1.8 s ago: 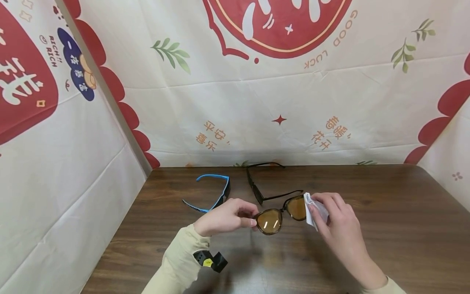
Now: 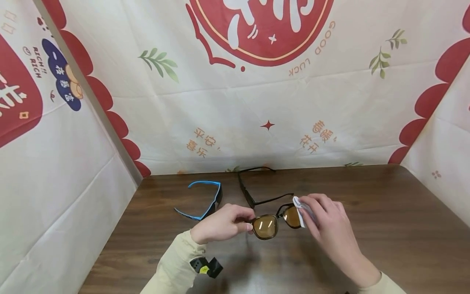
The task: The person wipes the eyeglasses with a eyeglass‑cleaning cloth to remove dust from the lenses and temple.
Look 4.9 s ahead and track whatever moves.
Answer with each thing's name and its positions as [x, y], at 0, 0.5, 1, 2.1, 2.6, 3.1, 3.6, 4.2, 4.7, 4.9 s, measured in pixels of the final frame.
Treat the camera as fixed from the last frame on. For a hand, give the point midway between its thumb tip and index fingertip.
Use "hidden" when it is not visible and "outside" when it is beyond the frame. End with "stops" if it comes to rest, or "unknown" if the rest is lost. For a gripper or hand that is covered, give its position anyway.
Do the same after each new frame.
tortoiseshell sunglasses with amber lenses: [279, 219] [276, 217] [277, 205] [272, 186] [270, 190] [270, 200] [278, 204] [280, 208] stops
white cleaning cloth: [301, 210] [289, 217] [287, 201] [283, 225] [276, 220] [270, 216] [264, 214] [273, 222] [265, 225] [271, 228]
left hand: [260, 229] [257, 224] [259, 215] [258, 199] [260, 210] [263, 221] [271, 230] stops
right hand: [306, 206] [294, 211] [293, 196] [291, 216] [283, 214] [278, 210] [275, 212] [281, 216] [274, 223] [278, 222]

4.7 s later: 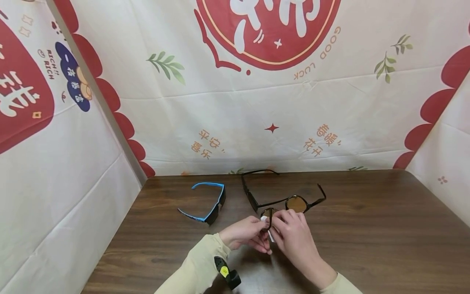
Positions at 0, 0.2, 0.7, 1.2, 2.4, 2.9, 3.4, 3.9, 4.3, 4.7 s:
tortoiseshell sunglasses with amber lenses: [283, 210] [284, 211] [287, 213] [285, 213] [284, 212] [281, 212] [283, 219] stops
white cleaning cloth: [269, 227] [274, 230] [267, 222] [275, 223] [265, 223] [278, 223] [290, 216] [293, 230] [294, 218] [294, 229]
right hand: [277, 225] [281, 225] [277, 222] [286, 218] [275, 223] [288, 217] [301, 208] [300, 219] [307, 211] [302, 219]

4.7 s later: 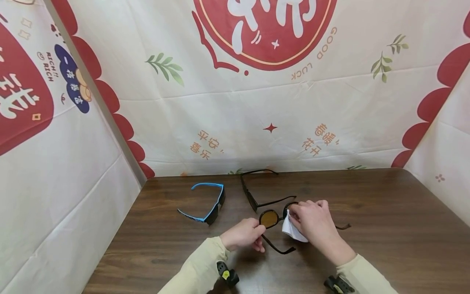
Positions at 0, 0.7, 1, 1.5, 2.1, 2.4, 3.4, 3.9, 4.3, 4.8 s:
tortoiseshell sunglasses with amber lenses: [281, 218] [282, 219] [283, 219] [282, 217] [284, 218] [284, 217] [278, 208] [257, 199] [255, 198] [265, 204]
white cleaning cloth: [293, 228] [293, 228] [297, 229] [293, 222] [296, 216] [294, 221] [299, 210] [326, 215] [313, 223] [303, 216]
left hand: [271, 234] [272, 235] [271, 236] [273, 234] [274, 238] [274, 237] [270, 228] [251, 220] [250, 218] [257, 223]
right hand: [301, 217] [301, 218] [307, 217] [302, 214] [309, 209] [302, 213] [312, 201] [339, 210] [325, 217] [314, 208]

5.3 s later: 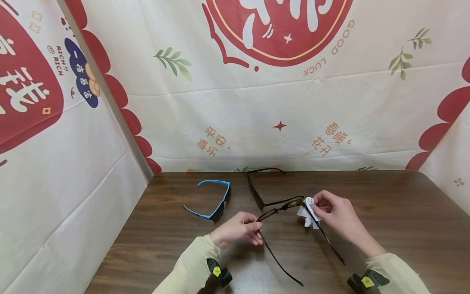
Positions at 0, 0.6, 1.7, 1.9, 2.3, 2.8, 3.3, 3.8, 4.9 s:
tortoiseshell sunglasses with amber lenses: [281, 209] [279, 206] [256, 189] [258, 190] [267, 197] [284, 210] [283, 209] [268, 196] [271, 193]
white cleaning cloth: [309, 213] [310, 219] [313, 244] [307, 243] [307, 234] [306, 220] [304, 221] [311, 237] [285, 252]
left hand: [269, 229] [266, 225] [251, 207] [252, 208] [258, 216] [270, 227] [269, 224] [259, 213] [263, 211]
right hand: [321, 206] [322, 212] [324, 237] [321, 236] [321, 228] [321, 214] [320, 216] [327, 229] [293, 244]

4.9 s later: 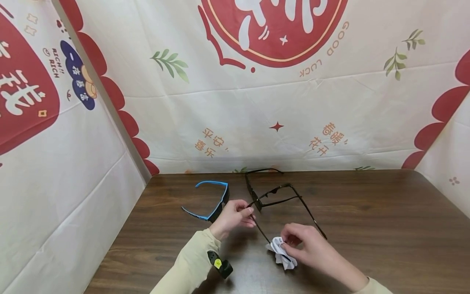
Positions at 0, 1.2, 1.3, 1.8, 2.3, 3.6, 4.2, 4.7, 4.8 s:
tortoiseshell sunglasses with amber lenses: [269, 194] [283, 204] [283, 202] [270, 192] [255, 185] [278, 196] [285, 199] [277, 193] [274, 191]
white cleaning cloth: [283, 252] [272, 229] [272, 229] [280, 247] [282, 254] [269, 246] [264, 234] [269, 241] [273, 246]
left hand: [261, 211] [275, 220] [274, 219] [262, 209] [248, 203] [268, 215] [271, 216] [268, 209] [265, 208]
right hand: [291, 244] [277, 220] [278, 222] [287, 237] [292, 248] [275, 236] [270, 221] [274, 230] [278, 235]

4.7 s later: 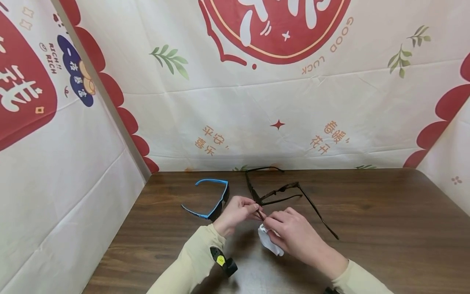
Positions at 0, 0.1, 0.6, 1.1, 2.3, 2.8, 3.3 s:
tortoiseshell sunglasses with amber lenses: [278, 192] [275, 190] [270, 184] [288, 189] [354, 187] [356, 211] [345, 212]
white cleaning cloth: [269, 240] [273, 245] [316, 248] [329, 237] [335, 238] [334, 248] [331, 250]
left hand: [268, 208] [266, 207] [264, 205] [281, 205] [330, 188] [335, 212] [329, 213]
right hand: [275, 230] [279, 235] [321, 239] [344, 232] [350, 234] [347, 242] [343, 244]

